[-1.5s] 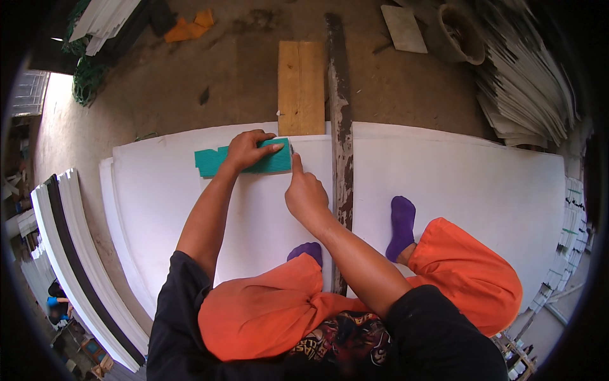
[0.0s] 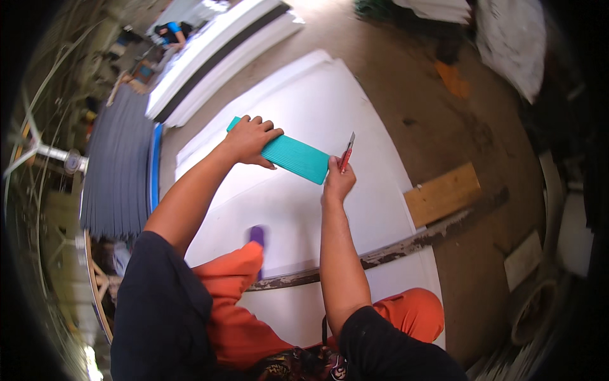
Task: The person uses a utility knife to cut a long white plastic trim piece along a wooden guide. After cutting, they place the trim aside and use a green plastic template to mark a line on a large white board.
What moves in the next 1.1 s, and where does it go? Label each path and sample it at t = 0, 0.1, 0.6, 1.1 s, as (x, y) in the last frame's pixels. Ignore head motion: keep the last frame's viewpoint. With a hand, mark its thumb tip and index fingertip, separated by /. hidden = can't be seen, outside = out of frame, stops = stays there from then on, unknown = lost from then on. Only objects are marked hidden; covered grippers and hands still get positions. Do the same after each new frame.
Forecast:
green plastic template: (281, 150) (251, 163) (218, 221) (197, 260)
red utility knife: (346, 155) (321, 162) (224, 212) (201, 254)
left hand: (270, 169)/(279, 133) (246, 182)/(248, 147) (224, 235)/(215, 215) (202, 273)/(191, 262)
right hand: (330, 157)/(331, 160) (304, 169)/(317, 164) (224, 238)/(229, 201) (204, 259)/(195, 243)

